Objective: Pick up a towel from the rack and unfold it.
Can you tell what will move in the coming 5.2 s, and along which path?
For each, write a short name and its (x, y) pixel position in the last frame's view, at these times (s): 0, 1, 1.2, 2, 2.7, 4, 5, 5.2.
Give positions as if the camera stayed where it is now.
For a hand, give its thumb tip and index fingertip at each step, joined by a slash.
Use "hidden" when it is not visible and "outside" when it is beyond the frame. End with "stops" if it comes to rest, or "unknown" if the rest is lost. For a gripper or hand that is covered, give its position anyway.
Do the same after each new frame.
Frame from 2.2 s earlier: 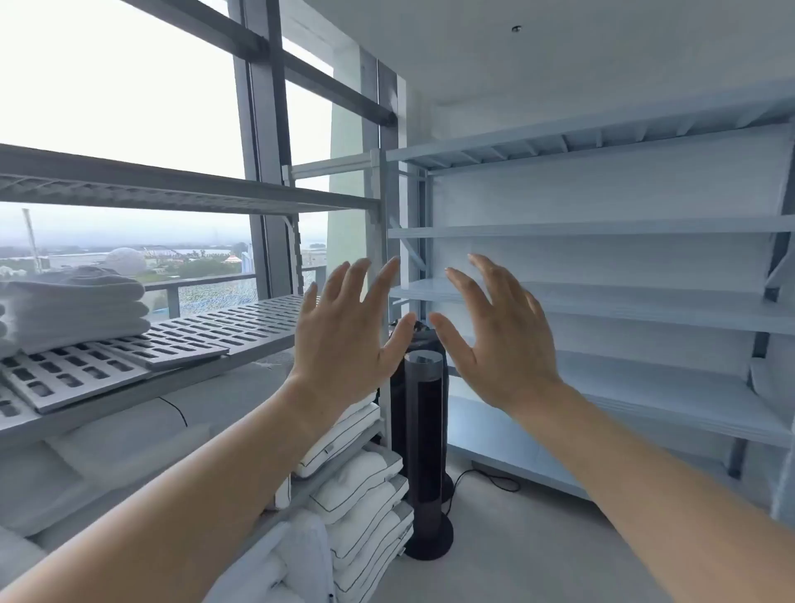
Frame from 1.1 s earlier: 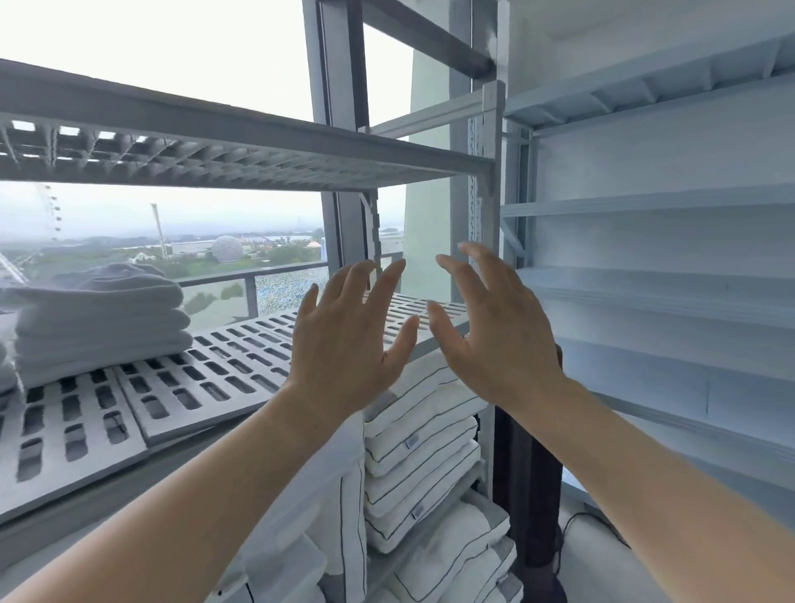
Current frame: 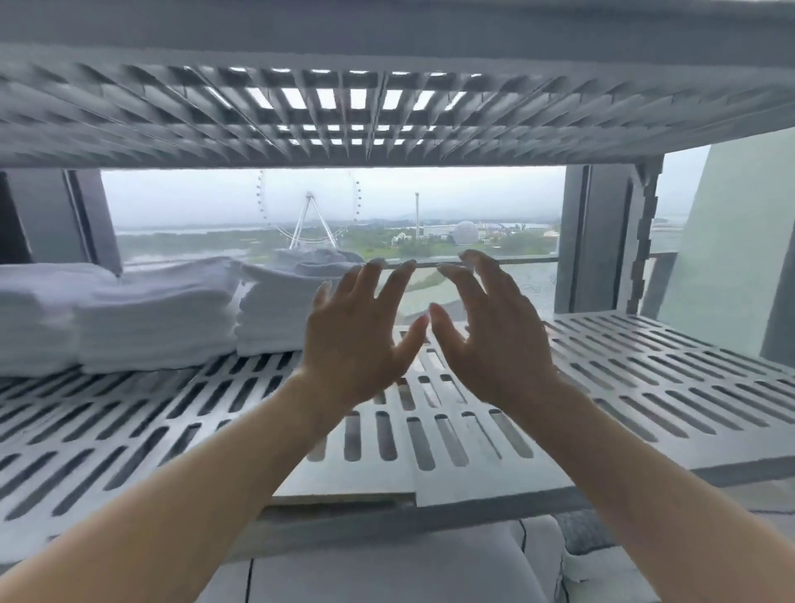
white towel: (298, 265) (298, 265) (308, 266) (310, 251) (533, 320) (542, 325) (549, 330) (554, 325)
left hand: (423, 312)/(406, 262) (285, 274)/(280, 238) (299, 295)/(302, 259) (277, 281)/(284, 236) (496, 322)/(526, 286) (552, 350)/(540, 327) (527, 329)/(523, 305) (537, 320)/(541, 300)
right hand: (435, 306)/(445, 271) (310, 271)/(317, 247) (311, 293)/(315, 260) (342, 271)/(330, 252) (569, 330)/(590, 315) (562, 346)/(578, 327) (589, 327)/(575, 301) (564, 337)/(555, 291)

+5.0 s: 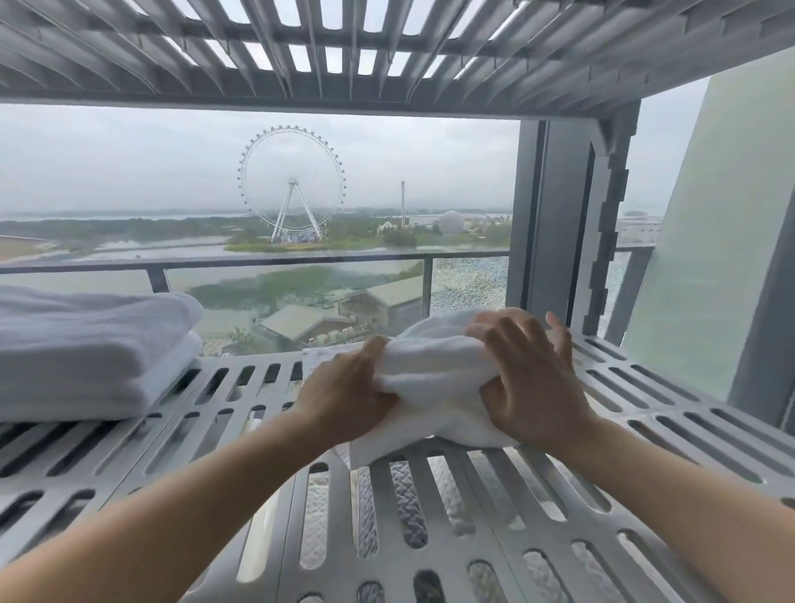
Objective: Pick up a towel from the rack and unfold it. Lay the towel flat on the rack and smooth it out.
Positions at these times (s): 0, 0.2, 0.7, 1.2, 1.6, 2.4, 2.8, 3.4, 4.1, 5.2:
white towel: (429, 383) (430, 381) (452, 391) (456, 393) (450, 390) (459, 394) (451, 407) (439, 416) (463, 413) (633, 576)
left hand: (394, 382)/(394, 339) (402, 370)/(415, 333) (450, 422)/(425, 354) (423, 424)/(421, 338) (370, 397)/(407, 357) (422, 432)/(409, 427) (430, 418)/(425, 411) (440, 390)/(436, 357) (428, 383)/(420, 364) outside
right hand: (491, 381)/(470, 336) (442, 404)/(429, 323) (502, 388)/(489, 362) (489, 354)/(470, 352) (505, 363)/(483, 350) (499, 379)/(499, 364) (474, 379)/(464, 341) (467, 378)/(466, 350) (509, 387)/(501, 357) outside

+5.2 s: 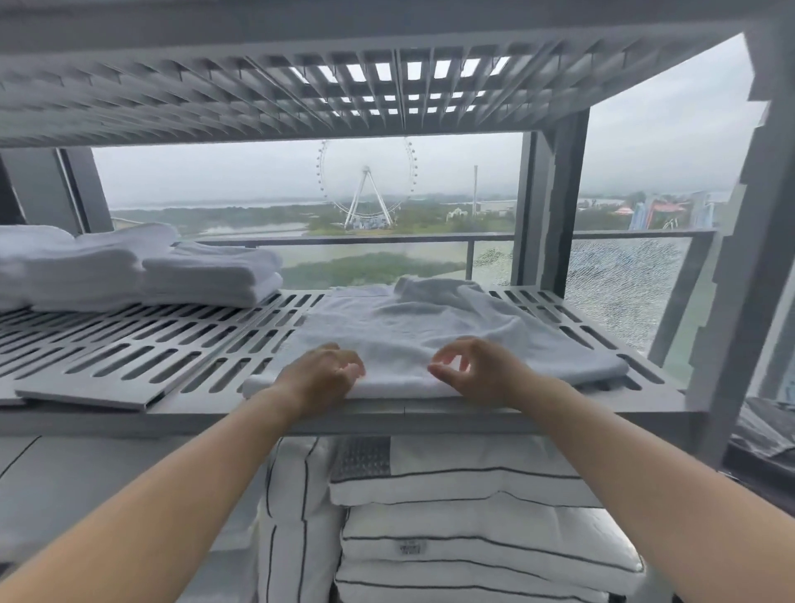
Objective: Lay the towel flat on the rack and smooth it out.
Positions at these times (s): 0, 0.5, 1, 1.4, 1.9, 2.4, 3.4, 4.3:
white towel: (429, 338) (426, 351) (419, 356) (411, 344) (429, 334) (418, 335) stops
left hand: (353, 366)/(366, 371) (393, 327)/(389, 331) (403, 323)/(407, 306) (398, 331)/(401, 311) (418, 295)/(410, 286) (412, 298)/(403, 290) (409, 290)/(402, 291) (400, 288)/(399, 288)
right hand: (428, 369)/(431, 364) (415, 323)/(413, 317) (405, 323)/(410, 310) (401, 308)/(399, 298) (428, 286)/(421, 288) (427, 292)/(432, 282) (435, 290)/(437, 285) (437, 289)/(438, 283)

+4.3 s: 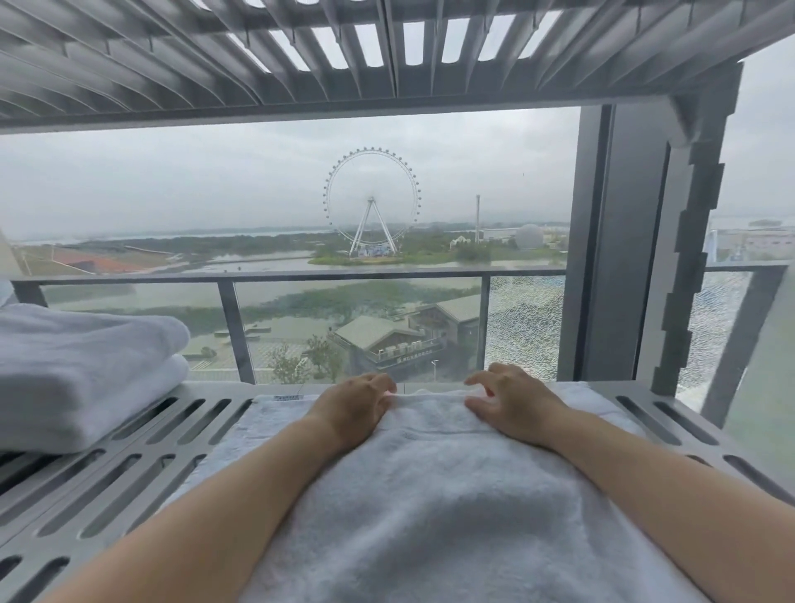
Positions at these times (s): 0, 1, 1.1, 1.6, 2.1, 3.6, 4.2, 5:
white towel: (429, 491) (430, 490) (432, 492) (429, 505) (437, 548) (477, 538) (457, 494) (475, 492)
left hand: (392, 392)/(392, 388) (395, 394)/(383, 393) (396, 394)/(383, 393) (351, 405)/(344, 394) (330, 422)/(326, 415) (381, 388)/(388, 383) (375, 393)/(383, 395) (508, 406)/(499, 394)
right hand: (462, 397)/(462, 379) (462, 386)/(477, 377) (464, 379)/(480, 373) (479, 398)/(468, 364) (507, 430)/(531, 437) (568, 390)/(572, 405) (520, 405)/(520, 392) (590, 418)/(574, 408)

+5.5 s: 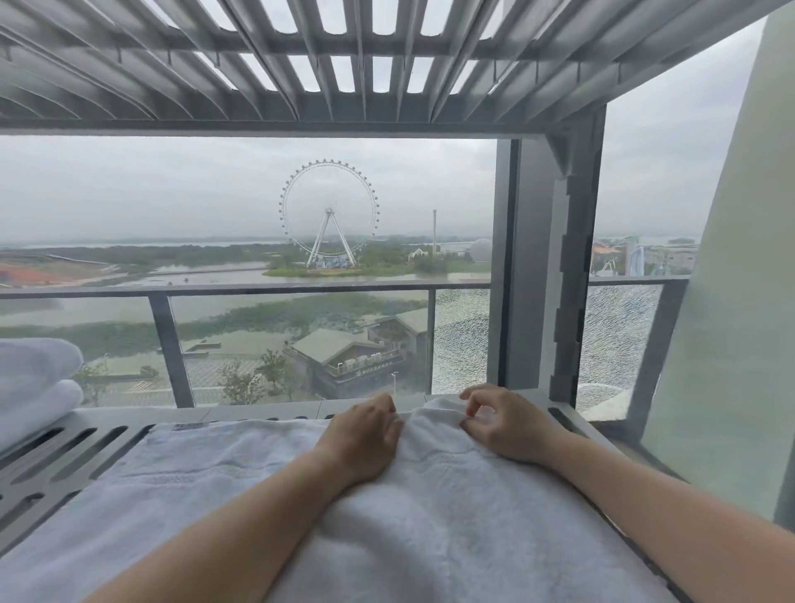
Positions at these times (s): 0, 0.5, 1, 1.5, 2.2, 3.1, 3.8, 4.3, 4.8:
white towel: (379, 510) (396, 529) (386, 510) (390, 499) (382, 502) (381, 497) (377, 499) (366, 502) (355, 504)
left hand: (402, 414)/(391, 416) (398, 361)/(388, 360) (374, 405)/(380, 399) (431, 420)/(421, 408) (428, 412)/(426, 411) (418, 395)/(415, 401) (427, 407)/(422, 401) (412, 398)/(398, 390) (382, 412)/(377, 404)
right hand: (456, 423)/(467, 425) (477, 377)/(486, 378) (456, 406)/(461, 404) (451, 412)/(455, 396) (420, 420)/(433, 396) (438, 391)/(452, 401) (442, 391)/(451, 400) (425, 391)/(416, 390) (426, 409)/(448, 407)

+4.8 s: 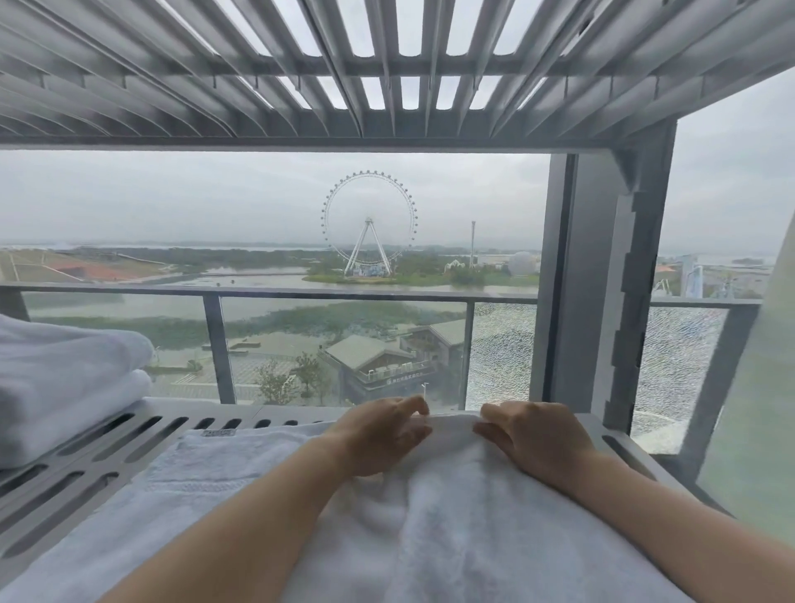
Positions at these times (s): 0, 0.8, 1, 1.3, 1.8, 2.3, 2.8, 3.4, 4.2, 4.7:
white towel: (397, 516) (388, 514) (389, 512) (391, 505) (373, 513) (370, 514) (389, 543) (336, 538) (322, 519) (352, 503)
left hand: (428, 425)/(422, 417) (368, 422)/(350, 422) (350, 414)/(351, 417) (362, 422)/(346, 421) (363, 410)/(342, 411) (379, 428)/(363, 426) (341, 455)/(315, 441) (253, 440)/(261, 432) (248, 411)/(264, 400) (302, 409)/(282, 408)
right hand: (473, 426)/(496, 426) (481, 422)/(476, 423) (473, 430)/(475, 434) (478, 418)/(473, 423) (428, 395)/(440, 407) (374, 442)/(381, 411) (401, 439)/(430, 443) (379, 429)/(396, 428) (386, 428)/(397, 416) (409, 399)/(433, 400)

